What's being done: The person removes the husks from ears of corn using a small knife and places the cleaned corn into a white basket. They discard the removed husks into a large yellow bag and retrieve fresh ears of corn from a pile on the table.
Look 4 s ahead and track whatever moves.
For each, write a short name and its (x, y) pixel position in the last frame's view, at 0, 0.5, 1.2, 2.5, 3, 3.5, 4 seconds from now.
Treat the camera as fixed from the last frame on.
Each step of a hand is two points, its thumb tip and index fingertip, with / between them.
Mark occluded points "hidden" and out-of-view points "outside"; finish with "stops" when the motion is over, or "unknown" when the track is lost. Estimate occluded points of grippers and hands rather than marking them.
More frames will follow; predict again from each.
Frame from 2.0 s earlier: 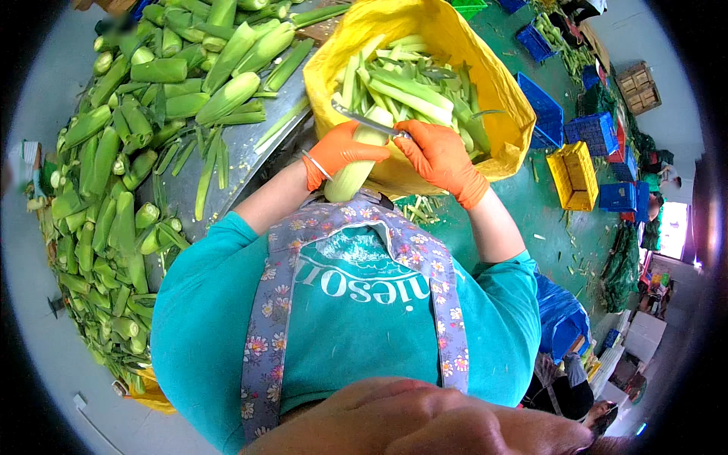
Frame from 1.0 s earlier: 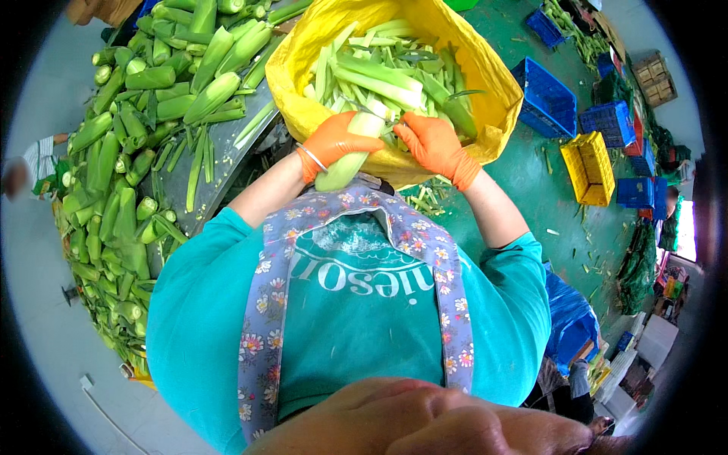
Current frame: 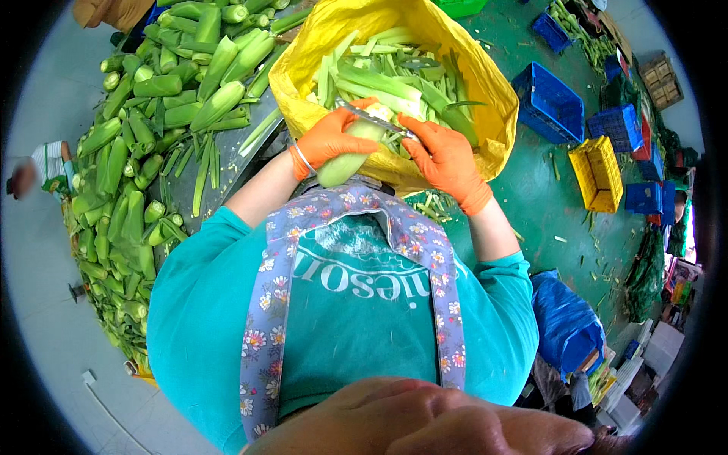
small curved knife: (380, 122) (367, 128) (374, 132) (361, 144) (359, 137) (373, 136) (383, 132)
pale husked ear of corn: (355, 146) (351, 151) (351, 155) (338, 159) (349, 137) (351, 134) (348, 131)
left hand: (378, 141)/(379, 104) (375, 152)/(374, 136) (369, 157)/(372, 131) (361, 170)/(362, 140) (369, 149)/(352, 123) (369, 142)/(347, 117) (367, 137)/(348, 113)
right hand: (409, 143)/(404, 119) (395, 147)/(397, 133) (393, 150)/(397, 138) (389, 162)/(391, 149) (385, 155)/(389, 140) (396, 155)/(401, 141) (405, 147)/(409, 134)

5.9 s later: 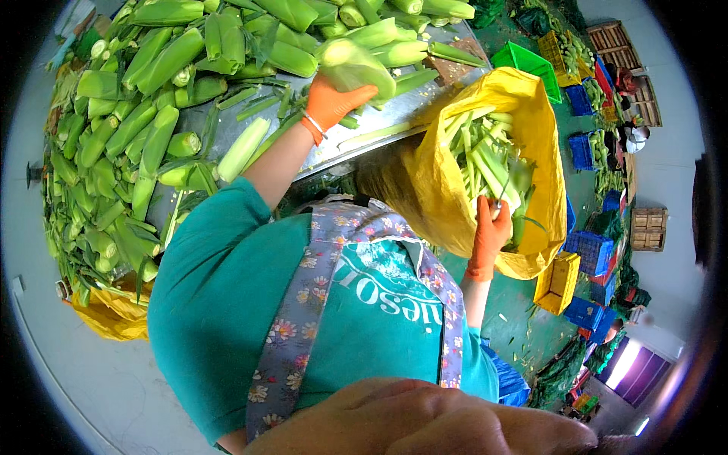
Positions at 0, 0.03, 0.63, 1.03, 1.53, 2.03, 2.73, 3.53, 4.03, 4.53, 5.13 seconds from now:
small curved knife: (500, 198) (501, 194) (539, 207) (538, 209) (508, 197) (532, 186) (558, 209) (576, 228) (581, 226) (589, 259) (578, 219)
plump ear of corn: (357, 68) (366, 70) (477, 204) (480, 216) (466, 197) (495, 190) (517, 144) (552, 223) (553, 217) (534, 160) (555, 221)
left hand: (371, 91)/(358, 71) (377, 96)/(362, 71) (473, 220)/(479, 183) (478, 226)/(478, 188) (459, 171)/(468, 173) (492, 155)/(507, 170) (537, 141)/(536, 139) (546, 240)/(553, 211) (548, 234)/(557, 201) (547, 162)/(546, 140) (551, 228)/(562, 199)
right hand: (482, 199)/(484, 203) (482, 195)/(484, 201) (509, 213)/(522, 198) (508, 215)/(512, 209) (491, 203)/(507, 194) (509, 198)/(512, 189) (565, 212)/(576, 209) (557, 226)/(553, 223) (566, 221)/(561, 221) (578, 247)/(576, 244) (559, 224)/(564, 218)

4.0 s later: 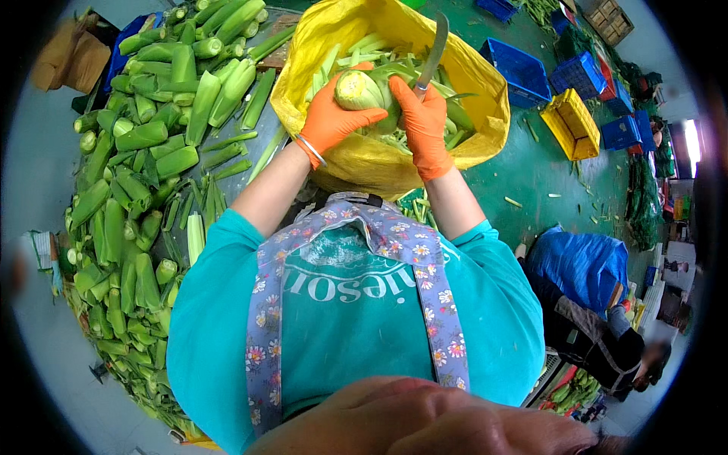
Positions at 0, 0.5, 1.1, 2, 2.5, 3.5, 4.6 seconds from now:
small curved knife: (430, 64) (522, 83) (393, 64) (395, 75) (430, 55) (391, 52) (448, 66)
plump ear of corn: (364, 97) (283, 82) (355, 101) (359, 116) (371, 87) (348, 93) (324, 93)
left hand: (383, 117)/(371, 74) (264, 78)/(264, 59) (367, 111)/(358, 70) (361, 138)/(371, 66) (371, 108)/(358, 65) (352, 94)/(349, 54) (292, 75)/(300, 61)
right hand: (397, 80)/(398, 86) (492, 84)/(491, 84) (372, 96)/(372, 84) (377, 101)/(372, 85) (398, 77)/(400, 72) (365, 91)/(364, 75) (433, 71)/(430, 75)

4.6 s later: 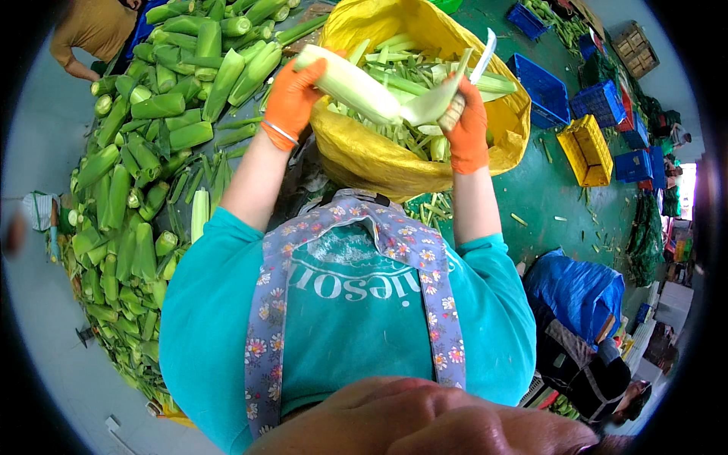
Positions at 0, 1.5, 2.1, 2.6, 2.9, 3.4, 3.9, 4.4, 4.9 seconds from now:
small curved knife: (474, 75) (496, 90) (421, 94) (368, 88) (361, 128) (367, 139) (378, 137) (376, 133) (442, 117)
plump ear of corn: (348, 85) (333, 79) (356, 100) (337, 163) (341, 155) (353, 160) (358, 155) (354, 155) (344, 143)
left hand: (318, 62)/(327, 50) (344, 94)/(347, 22) (349, 119)/(334, 44) (364, 172)/(355, 132) (358, 167)/(359, 130) (375, 176)/(378, 146) (378, 169)/(373, 137) (377, 166)/(370, 140) (372, 157)/(360, 120)
right hand: (458, 78)/(455, 82) (471, 96)/(465, 102) (407, 97)/(396, 101) (363, 119)/(366, 109) (377, 134)/(373, 120) (388, 144)/(382, 123) (394, 125)/(392, 103) (393, 120)/(390, 101) (434, 115)/(437, 106)

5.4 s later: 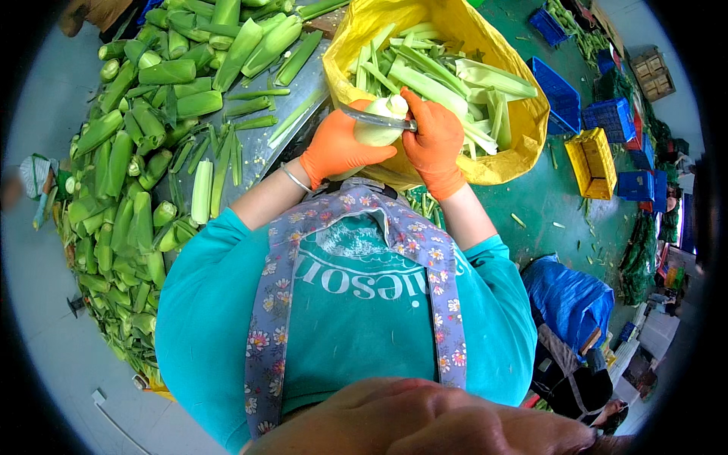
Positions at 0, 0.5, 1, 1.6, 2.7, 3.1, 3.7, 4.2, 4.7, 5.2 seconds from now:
small curved knife: (381, 121) (415, 118) (461, 99) (450, 88) (394, 99) (348, 104) (336, 101) (352, 134) (487, 72) hidden
plump ear of corn: (373, 131) (364, 143) (361, 149) (381, 133) (353, 95) (315, 112) (286, 131) (266, 129) (213, 142) (180, 170)
narrow pale corn husk leaf: hidden hidden hidden hidden hidden hidden hidden hidden (214, 120) (289, 94)
left hand: (392, 151)/(388, 112) (390, 152)/(385, 119) (382, 165)/(393, 129) (379, 160)/(389, 119) (329, 121)/(332, 74) (291, 123)/(307, 100) (262, 144)/(274, 114) (230, 127)/(252, 113) (192, 145)/(204, 129) (158, 174)/(168, 156)
right hand: (411, 126)/(407, 93) (432, 101)/(430, 86) (428, 111)/(415, 87) (423, 89)/(398, 94) (372, 132)/(356, 107) (324, 148)/(319, 108) (297, 132)/(298, 128) (341, 115)/(335, 113) (458, 67)/(469, 58) (302, 113)/(309, 128)

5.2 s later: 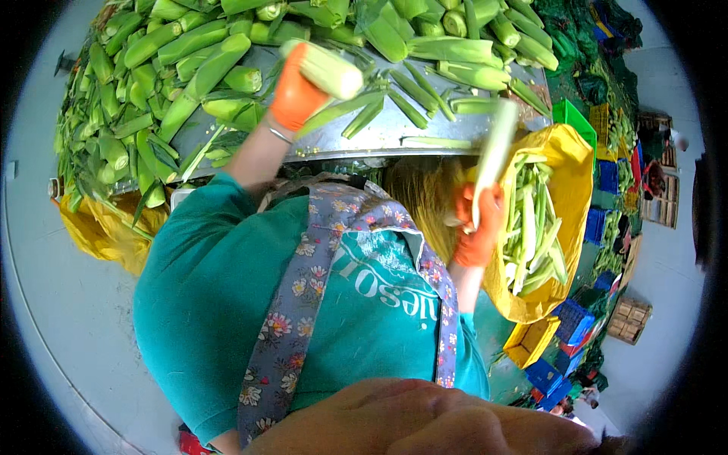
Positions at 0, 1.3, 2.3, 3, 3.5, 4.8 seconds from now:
small curved knife: hidden (491, 243) (498, 241) (485, 111) (431, 136) (591, 226)
plump ear of corn: (322, 69) hidden (330, 102) stops
green ear of corn: (474, 75) (482, 80) (467, 78) (431, 122) (425, 99) (576, 202)
left hand: (303, 49)/(327, 46) (474, 66)/(481, 88) (459, 74)/(451, 64) (415, 145)/(427, 103) (412, 120)/(426, 97) (556, 215)/(576, 182)
right hand: (489, 178)/(477, 187) (480, 257)/(485, 255) (480, 257)/(486, 252) (453, 128)/(465, 106) (438, 133)/(444, 119) (574, 213)/(581, 208)

